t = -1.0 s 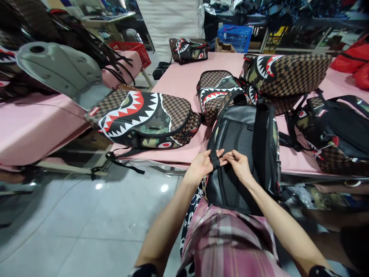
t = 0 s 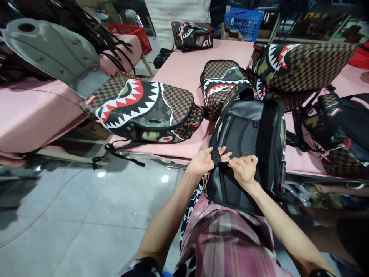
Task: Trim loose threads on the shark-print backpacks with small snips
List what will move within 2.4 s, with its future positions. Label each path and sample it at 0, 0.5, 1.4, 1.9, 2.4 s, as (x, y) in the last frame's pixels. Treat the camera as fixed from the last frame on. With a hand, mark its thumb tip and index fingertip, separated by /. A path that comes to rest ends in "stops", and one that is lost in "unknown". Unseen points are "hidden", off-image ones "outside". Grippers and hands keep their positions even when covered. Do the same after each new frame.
shark-print backpack with black padded back: (247, 150) (248, 151) (249, 155) (251, 160) (248, 173)
small thread snips: (225, 163) (223, 165) (316, 201) (300, 209) (317, 247)
left hand: (214, 149)/(222, 147) (215, 149)/(223, 146) (208, 169)/(201, 160) (208, 189)/(201, 179) (219, 183)/(211, 172)
right hand: (231, 162)/(229, 163) (228, 167)/(225, 165) (298, 196)/(290, 193) (290, 207)/(290, 206) (299, 242)/(307, 242)

